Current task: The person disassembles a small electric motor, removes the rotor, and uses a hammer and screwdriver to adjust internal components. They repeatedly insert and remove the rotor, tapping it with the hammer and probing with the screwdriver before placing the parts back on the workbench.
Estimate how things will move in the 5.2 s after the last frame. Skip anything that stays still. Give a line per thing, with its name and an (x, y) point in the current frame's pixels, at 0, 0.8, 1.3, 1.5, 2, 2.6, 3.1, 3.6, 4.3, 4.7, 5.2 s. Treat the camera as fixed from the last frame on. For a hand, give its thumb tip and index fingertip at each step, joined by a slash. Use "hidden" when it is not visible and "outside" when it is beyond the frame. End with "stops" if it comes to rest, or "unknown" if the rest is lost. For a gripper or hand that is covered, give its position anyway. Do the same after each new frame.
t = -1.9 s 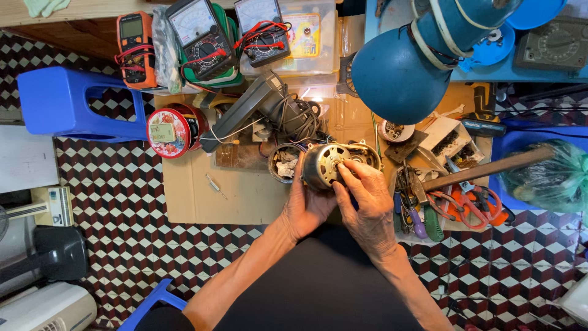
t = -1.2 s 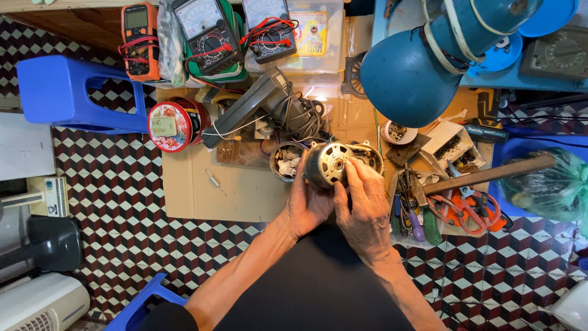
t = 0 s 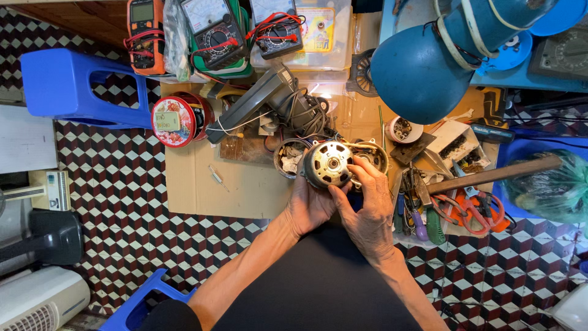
metal motor housing with copper stator windings: (329, 164) (330, 166) (344, 166) (358, 169) (369, 173) (370, 160) (371, 149) (368, 143) (377, 133) stops
left hand: (304, 151)/(340, 156) (306, 153)/(340, 159) (321, 155)/(341, 157) (341, 169)/(340, 168) (346, 193)/(338, 168) (350, 169)/(341, 147) (355, 153)/(342, 133) (357, 145)/(344, 127) (360, 144)/(357, 120) (360, 145)/(354, 123) (367, 146)/(356, 125)
right hand: (332, 190)/(351, 164) (332, 190)/(352, 164) (342, 188)/(363, 159) (350, 187)/(358, 167) (399, 172)/(374, 157) (399, 157)/(373, 146) (394, 147)/(374, 142) (389, 141)/(371, 135) (405, 127)/(381, 119) (402, 128)/(377, 121) (403, 130)/(377, 122)

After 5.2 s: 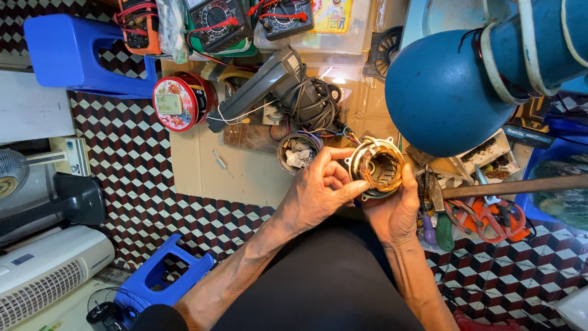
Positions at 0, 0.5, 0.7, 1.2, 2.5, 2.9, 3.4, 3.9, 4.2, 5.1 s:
metal motor housing with copper stator windings: (378, 167) (381, 165) (383, 163) (382, 162) (371, 164) (365, 163) (361, 162) (358, 162) (353, 162) (348, 161)
left hand: (364, 185)/(354, 153) (374, 185)/(359, 151) (377, 184)/(362, 146) (378, 185)/(365, 141) (359, 195)/(349, 148) (356, 191)/(345, 147) (351, 193)/(338, 149) (350, 193)/(337, 150) (345, 191)/(331, 152) (311, 154)/(324, 149)
right hand: (409, 165)/(381, 145) (413, 161)/(381, 144) (412, 160)/(378, 142) (413, 157)/(379, 140) (401, 159)/(375, 143) (395, 158)/(370, 146) (390, 159)/(362, 150) (387, 158)/(359, 149) (381, 155)/(355, 150) (341, 174)/(350, 160)

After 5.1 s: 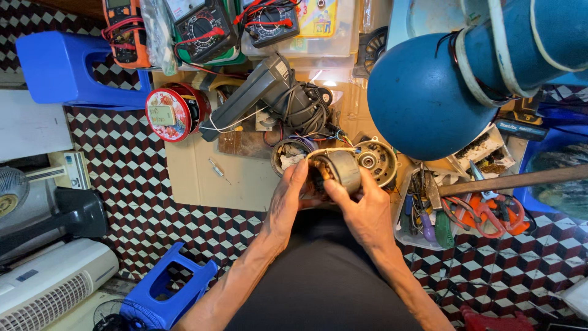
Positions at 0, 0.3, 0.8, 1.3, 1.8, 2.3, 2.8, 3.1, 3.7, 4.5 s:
metal motor housing with copper stator windings: (336, 171) (312, 191) (297, 203) (292, 218) (295, 218) (304, 217) (302, 220) (293, 215) (303, 207) (320, 214)
left hand: (299, 165)/(313, 159) (301, 183)/(310, 172) (273, 184)/(314, 192) (272, 190)/(313, 205) (271, 200)/(305, 193) (293, 219)/(302, 194) (281, 200)/(311, 194) (274, 189)/(308, 196) (277, 190)/(308, 186) (304, 235)/(307, 188)
right hand: (329, 185)/(339, 169) (296, 217)/(325, 179) (322, 234)/(341, 195) (308, 251)/(324, 212) (299, 253)/(324, 205) (306, 243)/(329, 198) (286, 238)/(318, 201) (284, 243)/(313, 201) (296, 230)/(327, 188) (330, 240)/(329, 194)

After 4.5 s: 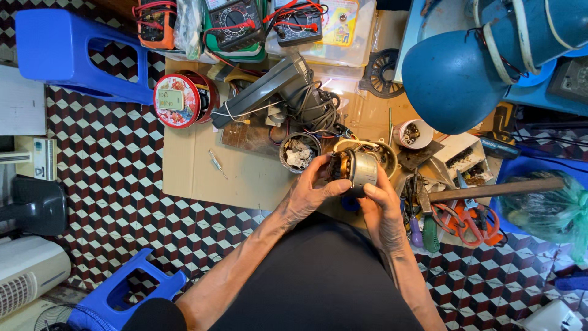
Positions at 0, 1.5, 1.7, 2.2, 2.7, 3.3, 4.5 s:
left hand: (345, 184)/(339, 154) (344, 206)/(332, 157) (345, 203)/(333, 158) (352, 206)/(335, 157) (353, 208)/(339, 158) (350, 203)/(332, 154) (335, 187)/(328, 156)
right hand: (370, 187)/(363, 157) (372, 189)/(364, 156) (373, 189)/(364, 157) (379, 184)/(364, 159) (384, 181)/(359, 166) (376, 183)/(361, 159) (364, 187)/(363, 157)

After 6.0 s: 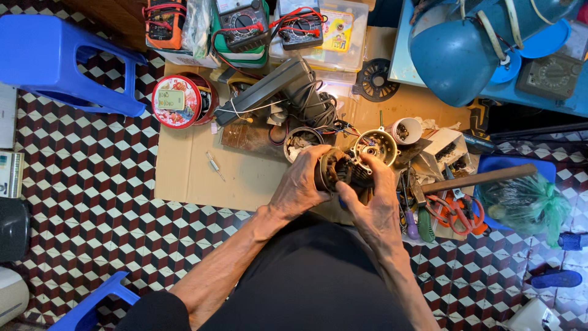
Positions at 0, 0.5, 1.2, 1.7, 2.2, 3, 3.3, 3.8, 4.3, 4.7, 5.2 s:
metal motor housing with copper stator windings: (340, 173) (339, 178) (349, 180) (360, 176) (402, 168) (419, 141) (420, 136) (422, 136) (415, 140) (417, 148) (420, 148)
hammer with wooden handle: (469, 180) (469, 180) (469, 180) (469, 180) (469, 180) (468, 171) (476, 196) (442, 179) (437, 174) (422, 162) (426, 160)
left hand: (338, 191)/(328, 146) (343, 201)/(327, 151) (349, 205)/(330, 157) (373, 204)/(362, 152) (422, 191)/(400, 144) (442, 159)/(413, 127) (431, 147)/(402, 119) (419, 141)/(401, 118) (430, 157)/(401, 123) (433, 169)/(414, 128) (436, 168)/(422, 128)
right hand: (343, 188)/(368, 156) (335, 195)/(363, 149) (374, 180)/(363, 165) (387, 169)/(377, 163) (432, 155)/(413, 152) (453, 181)/(456, 168) (454, 181)/(460, 169) (474, 176)/(485, 177) (469, 170)/(471, 170) (465, 160)/(469, 145) (461, 157)/(468, 143)

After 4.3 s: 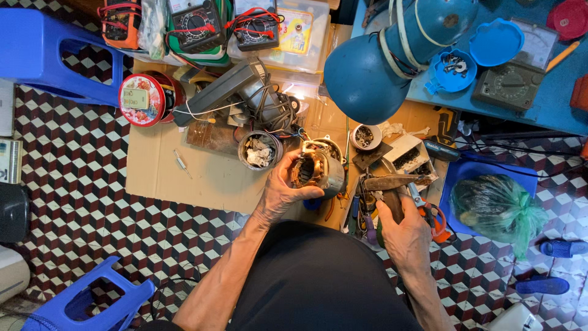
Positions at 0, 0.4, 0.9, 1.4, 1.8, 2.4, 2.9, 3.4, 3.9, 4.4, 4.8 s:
metal motor housing with copper stator windings: (318, 172) (321, 180) (324, 181) (325, 184) (322, 177) (321, 166) (319, 160) (319, 161) (311, 158) (307, 161) (310, 163)
hammer with wooden handle: (390, 194) (370, 182) (371, 180) (363, 178) (375, 179) (412, 190) (398, 188) (388, 175) (361, 181) (373, 178) (375, 183)
left hand: (322, 193)/(312, 152) (338, 202)/(316, 160) (341, 201)/(324, 161) (341, 202)/(327, 163) (339, 196)/(319, 156) (339, 183)/(311, 148) (326, 160)/(322, 139) (317, 156)/(324, 143) (304, 158)/(318, 144) (321, 180)/(301, 147) (325, 181)/(305, 147)
right hand: (381, 203)/(390, 201) (366, 196)/(372, 180) (360, 193)/(365, 179) (360, 192)/(362, 175) (364, 192)/(369, 179) (385, 200)/(397, 181) (376, 195)/(388, 180) (366, 186)/(374, 168) (346, 194)/(346, 181) (354, 184)/(354, 170) (350, 190)/(354, 176)

